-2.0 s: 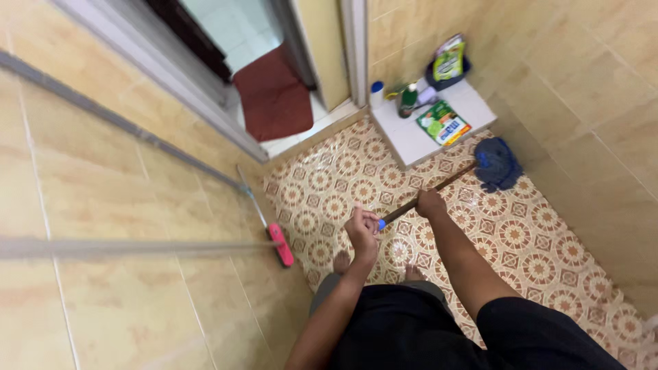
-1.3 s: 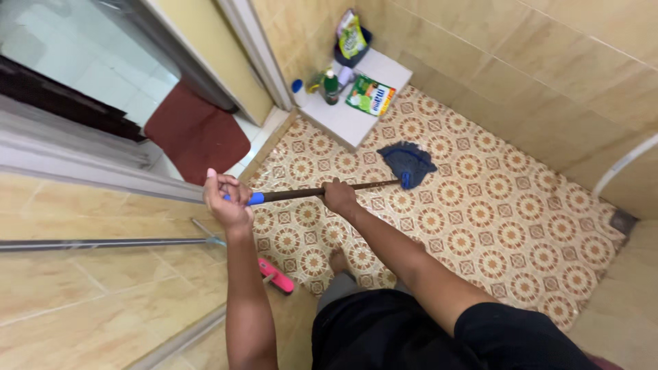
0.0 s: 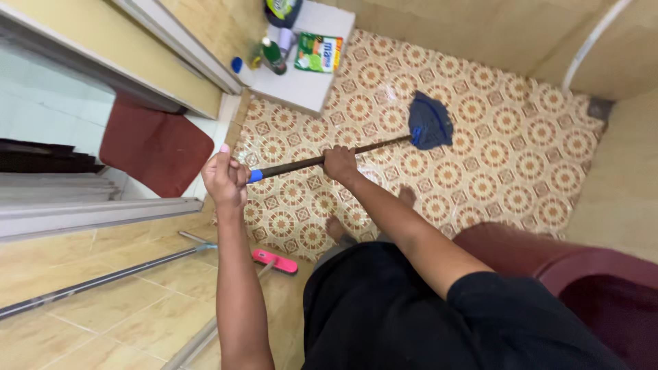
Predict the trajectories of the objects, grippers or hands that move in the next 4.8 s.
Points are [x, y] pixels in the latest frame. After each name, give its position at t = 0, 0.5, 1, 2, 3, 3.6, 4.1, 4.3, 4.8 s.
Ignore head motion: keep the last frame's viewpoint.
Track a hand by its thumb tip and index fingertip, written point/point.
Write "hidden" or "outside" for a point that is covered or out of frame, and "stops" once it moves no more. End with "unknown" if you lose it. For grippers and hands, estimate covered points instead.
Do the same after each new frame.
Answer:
blue string mop with brown handle: [358, 150] [466, 119] [486, 109] [458, 91] [484, 124] [541, 153] [472, 144] [422, 147] [412, 163]
left hand: [221, 148]/[230, 168] [387, 77]/[387, 94] [408, 46]/[411, 64] outside/[381, 23] [402, 33]/[398, 54] [466, 91]/[465, 108] [371, 87]/[379, 105] [309, 119]/[323, 134] [306, 162]/[318, 172]
right hand: [321, 164]/[327, 157] [418, 125]/[426, 123] [436, 118]/[444, 118] [411, 91]/[421, 95] [435, 119]/[437, 119] [491, 148]/[503, 146] [426, 143]/[429, 140] [380, 152]/[383, 147] [380, 173]/[381, 169]

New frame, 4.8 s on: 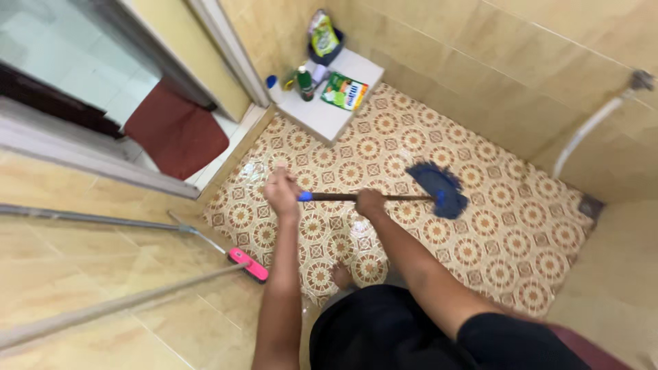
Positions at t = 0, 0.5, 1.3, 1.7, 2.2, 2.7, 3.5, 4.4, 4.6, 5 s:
blue string mop with brown handle: [389, 197] [448, 188] [342, 227] [312, 240] [364, 174] [364, 183] [248, 245] [245, 177] [248, 180] [252, 222]
left hand: [281, 168]/[290, 180] [373, 160]/[381, 173] [204, 251]/[225, 253] [197, 318]/[217, 319] [311, 216]/[324, 221] [303, 233]/[314, 236] [220, 312]/[234, 321] [227, 269]/[238, 253] [218, 283]/[234, 267] [246, 333]/[261, 311]
right hand: [359, 204]/[362, 200] [414, 188]/[424, 185] [315, 229]/[309, 216] [296, 258]/[300, 252] [355, 195]/[354, 188] [349, 208]/[352, 197] [254, 266]/[258, 255] [262, 204]/[258, 197] [265, 204]/[261, 199] [266, 245]/[271, 239]

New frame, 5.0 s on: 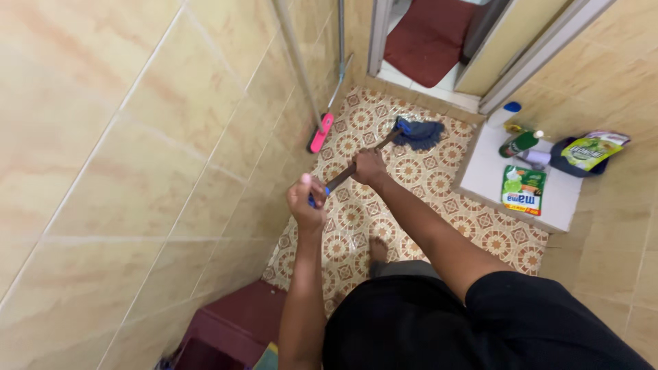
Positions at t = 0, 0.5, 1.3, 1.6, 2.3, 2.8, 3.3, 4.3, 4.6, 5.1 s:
blue string mop with brown handle: [381, 145] [385, 178] [405, 172] [335, 221] [400, 171] [391, 181] [353, 175] [389, 125] [363, 113] [412, 174]
left hand: [294, 184]/[314, 190] [321, 219]/[318, 239] [316, 225]/[328, 238] [196, 323]/[224, 326] [339, 228]/[348, 233] [289, 247]/[310, 248] [255, 200]/[265, 218] [322, 129]/[322, 149] [262, 43]/[258, 69] [356, 80]/[345, 100]
right hand: [349, 163]/[355, 166] [354, 198]/[358, 192] [368, 191]/[370, 185] [305, 245]/[309, 239] [371, 201]/[377, 195] [361, 208]/[363, 203] [319, 194]/[321, 190] [358, 145]/[364, 141] [330, 123]/[332, 124] [381, 166]/[383, 166]

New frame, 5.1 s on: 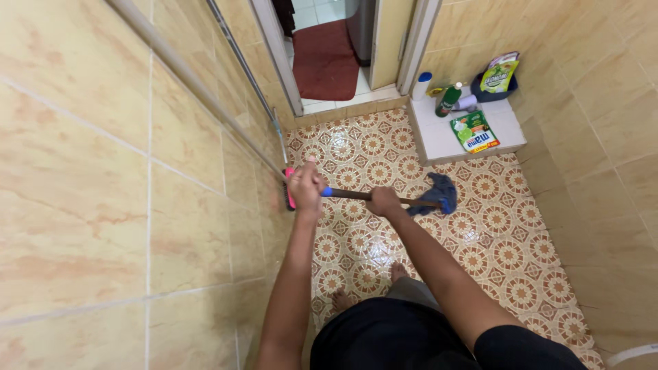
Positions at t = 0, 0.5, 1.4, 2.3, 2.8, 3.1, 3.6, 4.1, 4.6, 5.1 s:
blue string mop with brown handle: [401, 200] [472, 213] [396, 207] [454, 221] [334, 196] [323, 192] [357, 157] [397, 146] [371, 226] [376, 266]
left hand: [310, 158]/[311, 179] [399, 206]/[403, 223] [306, 166]/[295, 187] [377, 196]/[376, 210] [217, 170]/[235, 192] [211, 192]/[231, 212] [284, 183]/[296, 203] [359, 207]/[367, 217] [332, 337]/[349, 335] outside
right hand: [368, 202]/[370, 200] [436, 224]/[442, 221] [354, 206]/[357, 204] [412, 224]/[424, 226] [302, 202]/[305, 200] [295, 204]/[296, 194] [331, 182]/[335, 181] [380, 178]/[384, 168] [361, 258]/[359, 251] [380, 306]/[367, 295]

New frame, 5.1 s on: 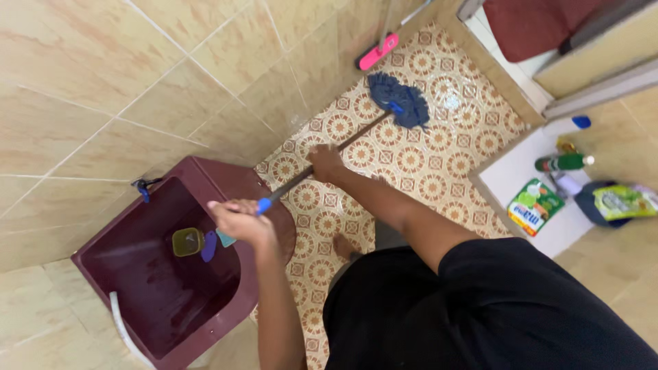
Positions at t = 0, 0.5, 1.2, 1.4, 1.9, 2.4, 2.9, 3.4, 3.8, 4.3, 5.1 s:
blue string mop with brown handle: [344, 145] [434, 76] [350, 130] [362, 138] [473, 119] [459, 56] outside [478, 11] [450, 86] [441, 226] [466, 181]
left hand: [208, 207]/[234, 212] [372, 117]/[382, 126] [181, 172]/[208, 192] [201, 173]/[218, 187] [363, 123]/[365, 138] outside outside outside outside [464, 134]/[453, 142] outside
right hand: [310, 177]/[312, 162] [409, 114]/[412, 97] [309, 156]/[313, 152] [327, 165]/[330, 159] [423, 137]/[441, 134] [407, 66]/[414, 75] [447, 5]/[449, 14] [455, 29]/[447, 48] [439, 91]/[437, 103] [426, 190]/[438, 209] [460, 132]/[455, 142]

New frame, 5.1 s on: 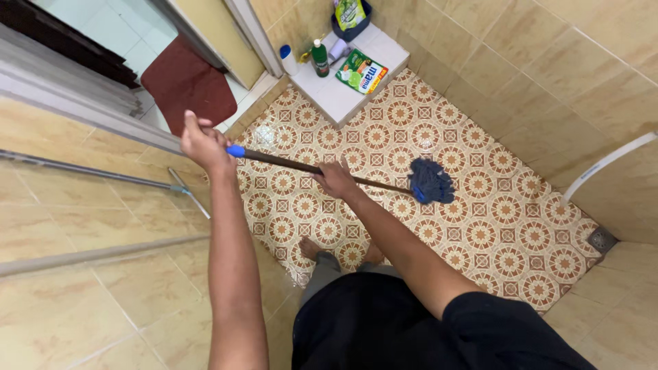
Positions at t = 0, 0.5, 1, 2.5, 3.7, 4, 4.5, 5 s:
blue string mop with brown handle: [355, 179] [438, 207] [413, 188] [465, 172] [479, 232] [470, 199] [459, 143] [467, 187]
left hand: [184, 114]/[203, 127] [345, 136]/[352, 147] [334, 106]/[331, 123] [406, 88]/[404, 106] [425, 153]/[416, 169] [415, 94]/[408, 115] [405, 16]/[390, 47] [405, 98]/[396, 111]
right hand: [311, 176]/[321, 176] [395, 196]/[408, 202] [383, 180]/[384, 184] [427, 171]/[431, 172] [435, 218]/[439, 220] [434, 185]/[434, 186] [414, 133]/[414, 129] [430, 175]/[433, 176]

